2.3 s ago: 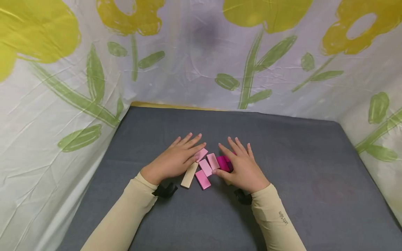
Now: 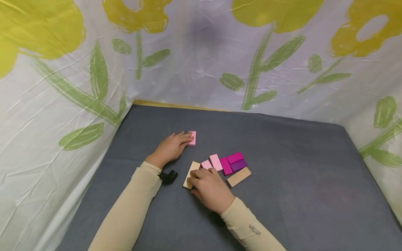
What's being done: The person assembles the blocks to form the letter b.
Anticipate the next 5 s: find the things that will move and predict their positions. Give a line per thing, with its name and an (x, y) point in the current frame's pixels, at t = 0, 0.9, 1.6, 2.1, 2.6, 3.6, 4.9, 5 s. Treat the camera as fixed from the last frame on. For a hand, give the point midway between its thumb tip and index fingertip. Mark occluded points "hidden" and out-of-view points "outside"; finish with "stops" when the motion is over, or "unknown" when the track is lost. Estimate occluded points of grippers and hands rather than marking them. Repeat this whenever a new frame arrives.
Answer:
long natural wood block: (192, 175) (189, 162) (189, 157) stops
bright pink block: (205, 183) (205, 183) (205, 183) (205, 183) (201, 179) (190, 185) (185, 176) (185, 176)
right hand: (187, 187) (184, 170) (184, 162) (191, 167) (198, 183) (185, 188) (180, 183) (181, 183)

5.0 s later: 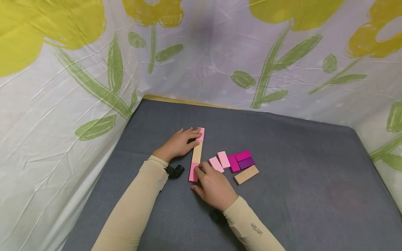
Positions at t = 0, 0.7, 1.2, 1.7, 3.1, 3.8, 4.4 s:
long natural wood block: (246, 175) (246, 175) (244, 175) (243, 176) (204, 198) (189, 202) (184, 197)
right hand: (189, 179) (214, 173) (234, 174) (240, 179) (198, 204) (184, 209) (179, 204)

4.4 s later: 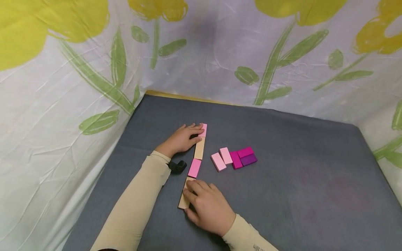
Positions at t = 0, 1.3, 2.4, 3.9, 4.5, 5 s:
light pink block: (219, 162) (219, 162) (217, 161) (210, 157) stops
right hand: (181, 200) (187, 197) (214, 167) (208, 159) (207, 159) (220, 155)

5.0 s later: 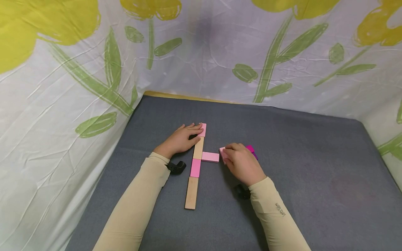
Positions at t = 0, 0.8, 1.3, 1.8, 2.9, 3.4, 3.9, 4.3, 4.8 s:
light pink block: (224, 154) (227, 155) (227, 160) (227, 162) stops
magenta block: hidden hidden hidden hidden (236, 157) (241, 160) (246, 167) (245, 175) (241, 178)
right hand: (219, 154) (221, 160) (224, 164) (224, 165) (234, 160) (238, 164) (242, 172) (240, 180) (235, 184)

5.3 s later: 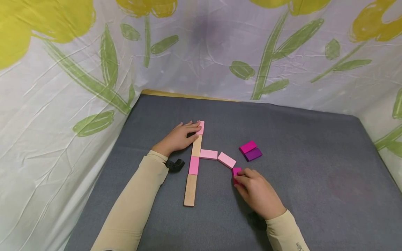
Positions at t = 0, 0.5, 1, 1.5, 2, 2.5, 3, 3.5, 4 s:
purple block: (253, 155) (253, 155) (251, 155) (252, 156) (254, 162) (253, 163) (237, 167) (220, 178) (210, 191)
right hand: (231, 181) (238, 171) (246, 159) (247, 158) (248, 162) (249, 164) (234, 169) (217, 179) (206, 192)

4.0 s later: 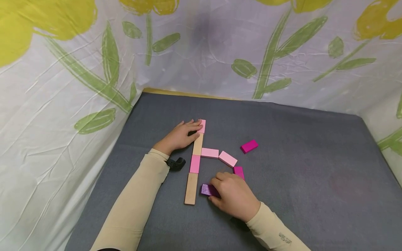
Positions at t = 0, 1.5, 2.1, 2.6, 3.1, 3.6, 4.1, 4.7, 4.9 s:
purple block: (210, 190) (205, 199) stops
magenta block: (249, 146) (249, 146) (249, 146) (248, 147) (248, 146) (249, 147) (252, 152) (243, 163) (240, 169)
right hand: (207, 191) (199, 198) (222, 168) (238, 153) (242, 148) (243, 149) (246, 151) (238, 165) (234, 172)

